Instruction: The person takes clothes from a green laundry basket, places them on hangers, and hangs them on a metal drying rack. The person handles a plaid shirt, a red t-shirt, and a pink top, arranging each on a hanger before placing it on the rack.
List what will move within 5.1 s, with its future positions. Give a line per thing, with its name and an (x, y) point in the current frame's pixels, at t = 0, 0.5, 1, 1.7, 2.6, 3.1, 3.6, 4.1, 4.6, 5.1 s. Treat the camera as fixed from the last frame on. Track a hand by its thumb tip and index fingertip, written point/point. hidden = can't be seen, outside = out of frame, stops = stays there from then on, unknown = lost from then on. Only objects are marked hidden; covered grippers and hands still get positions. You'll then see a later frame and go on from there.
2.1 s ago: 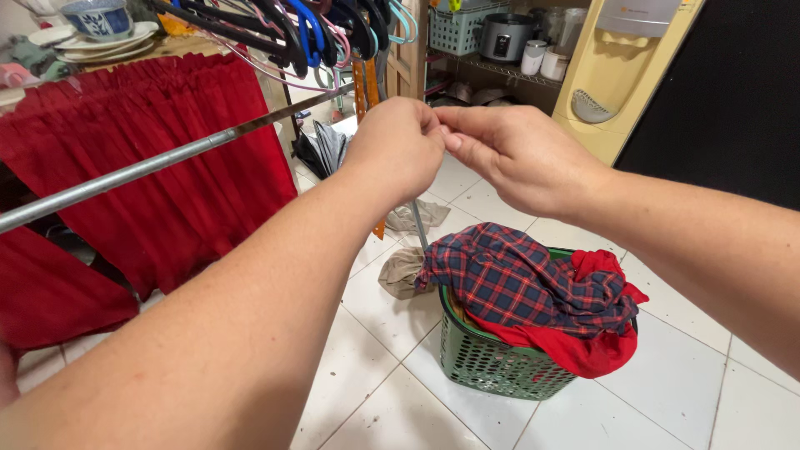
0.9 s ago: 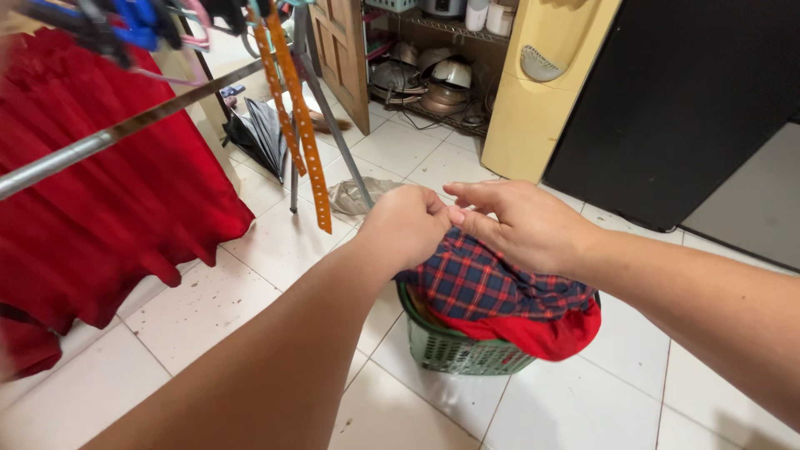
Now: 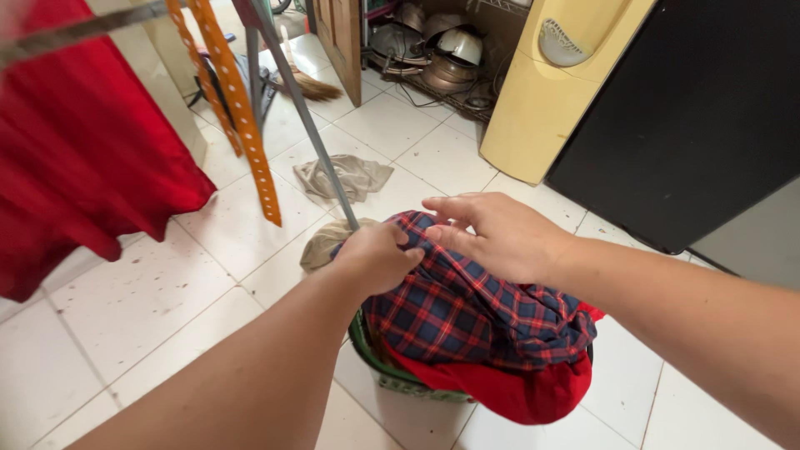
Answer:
red and navy plaid shirt: (469, 306) (466, 301) (451, 294) (479, 228) hidden hidden hidden hidden hidden hidden
left hand: (425, 253)/(400, 239) (428, 315)/(430, 258) (431, 269)/(426, 266) (387, 3)/(443, 25) unknown
right hand: (429, 232)/(420, 197) (439, 245)/(433, 214) (475, 311)/(450, 247) (534, 115)/(509, 107) (238, 96)/outside unknown

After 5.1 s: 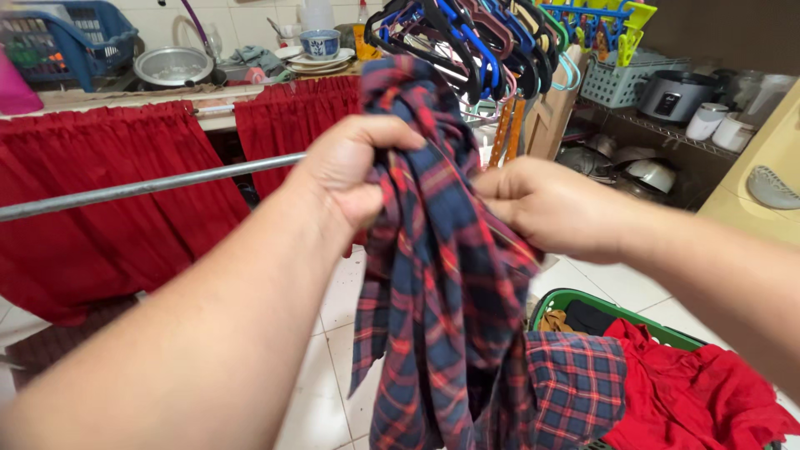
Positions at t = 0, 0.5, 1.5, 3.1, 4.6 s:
red and navy plaid shirt: (450, 275) (442, 275) (423, 256) (465, 268) (456, 279)
left hand: (423, 135)/(435, 119) (394, 172)/(408, 153) (408, 129)/(424, 111) (443, 246)/(434, 241) (500, 139)/(507, 123)
right hand: (462, 216)/(449, 236) (526, 168)/(503, 155) (472, 121)/(472, 120) (573, 45)/(559, 46) (508, 105)/(496, 130)

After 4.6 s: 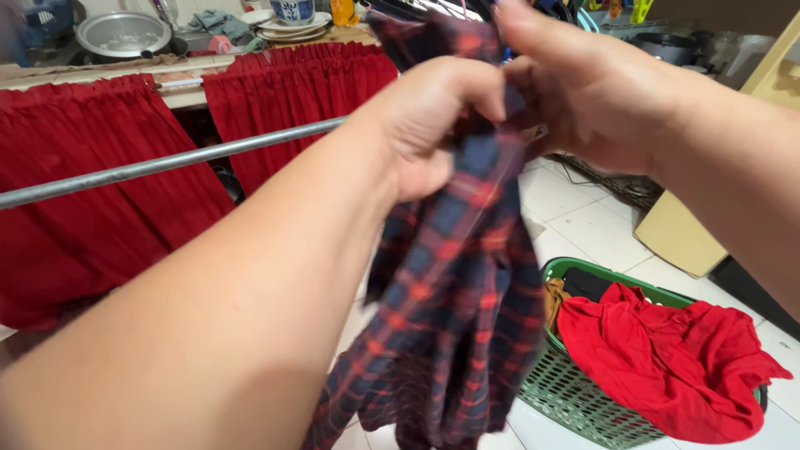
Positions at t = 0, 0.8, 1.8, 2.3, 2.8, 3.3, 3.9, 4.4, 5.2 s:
red and navy plaid shirt: (450, 256) (473, 189) (358, 137) (366, 141) (338, 205) (310, 218) (356, 212) (408, 231) (358, 204)
black plastic hanger: outside outside outside outside outside (550, 51) (406, 50) (426, 31) outside
left hand: (495, 105)/(501, 88) (376, 130)/(380, 129) outside outside (288, 77)/(340, 62) (273, 114)/(325, 79) (346, 70)/outside (375, 65)/outside outside
right hand: (503, 68)/(488, 96) outside outside (506, 1)/outside (611, 25)/(621, 19) (753, 74)/(761, 83) (598, 110)/(618, 104) (607, 99)/(634, 87) (471, 203)/(474, 196)

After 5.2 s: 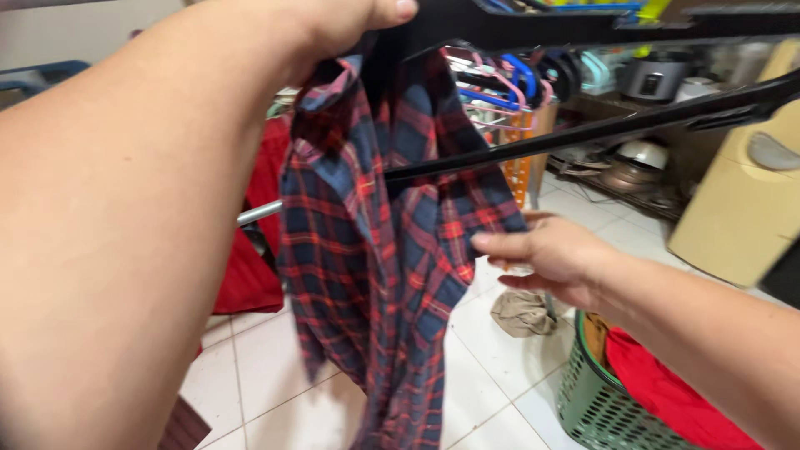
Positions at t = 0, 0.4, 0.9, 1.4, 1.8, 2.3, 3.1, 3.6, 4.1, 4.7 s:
red and navy plaid shirt: (381, 250) (442, 236) (482, 226) (446, 220) (445, 215) (425, 208) (391, 168) (397, 169) (364, 177) (343, 186)
black plastic hanger: (450, 50) (383, 59) (402, 114) (415, 89) (376, 55) (357, 36) outside outside (207, 13) (207, 13)
left hand: (399, 5)/(368, 6) (332, 23)/(303, 11) (363, 79)/(363, 55) (359, 52)/(359, 27) (362, 23)/(335, 15) (332, 10)/(300, 2) outside (317, 34)/(304, 35) (297, 93)/(294, 81) (275, 85)/(274, 91)
right hand: (491, 238)/(493, 229) (590, 79)/(585, 80) outside (509, 18)/(501, 38) (449, 82)/(457, 103) (458, 66)/(483, 46) (434, 0)/(462, 9) (413, 19)/(437, 14) (397, 77)/(389, 33) (363, 157)/(355, 151)

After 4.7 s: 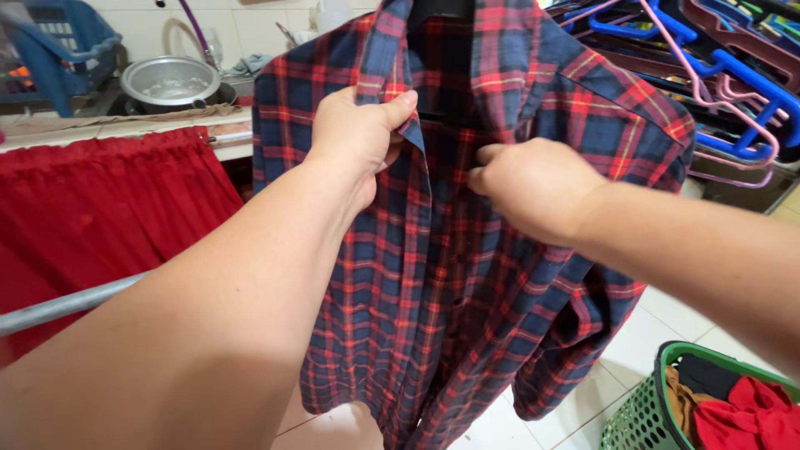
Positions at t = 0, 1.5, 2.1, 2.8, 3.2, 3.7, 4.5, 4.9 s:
red and navy plaid shirt: (469, 231) (507, 239) (496, 234) (488, 236) (500, 234) (497, 229) (492, 230) (485, 230)
left hand: (408, 95)/(401, 102) (443, 89)/(442, 99) (467, 93)/(460, 95) (480, 89)/(476, 96) (473, 85)/(477, 85) (477, 78)/(477, 86) (470, 69)/(472, 77) (468, 72)/(466, 75)
right hand: (496, 198)/(482, 187) (507, 111)/(502, 110) (499, 88)/(507, 95) (495, 75)/(509, 56) (484, 64)/(502, 46) (493, 69)/(478, 72) (485, 88)/(498, 80) (490, 77)/(494, 87)

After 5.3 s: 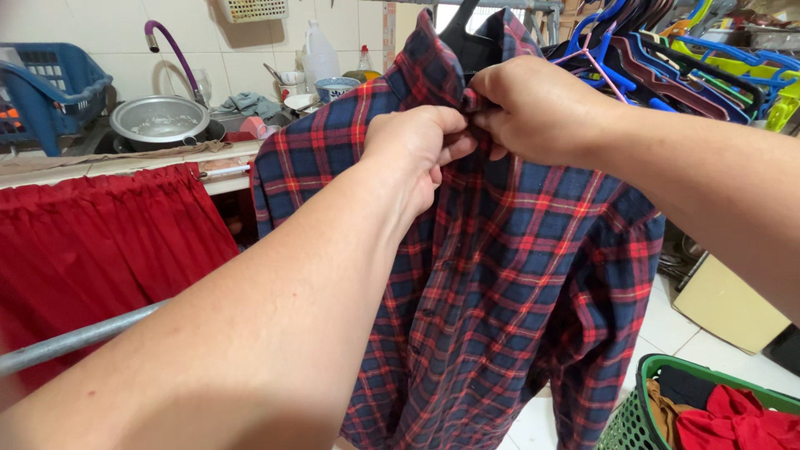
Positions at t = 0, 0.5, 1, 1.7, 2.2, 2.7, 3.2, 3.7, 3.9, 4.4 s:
red and navy plaid shirt: (475, 250) (476, 250) (475, 251) (471, 249) (477, 254) (481, 249) (494, 242) (477, 257) (470, 258) (454, 262)
left hand: (458, 120)/(455, 120) (465, 134)/(459, 121) (461, 134)/(451, 111) (457, 140)/(456, 129) (457, 46)/(429, 46) (374, 45)/(389, 42) (412, 45)/(402, 40) (476, 98)/(462, 80) (442, 78)/(423, 76) (415, 131)/(404, 90)
right hand: (478, 117)/(480, 121) (482, 135)/(473, 133) (474, 123)/(468, 119) (466, 136)/(464, 113) unknown

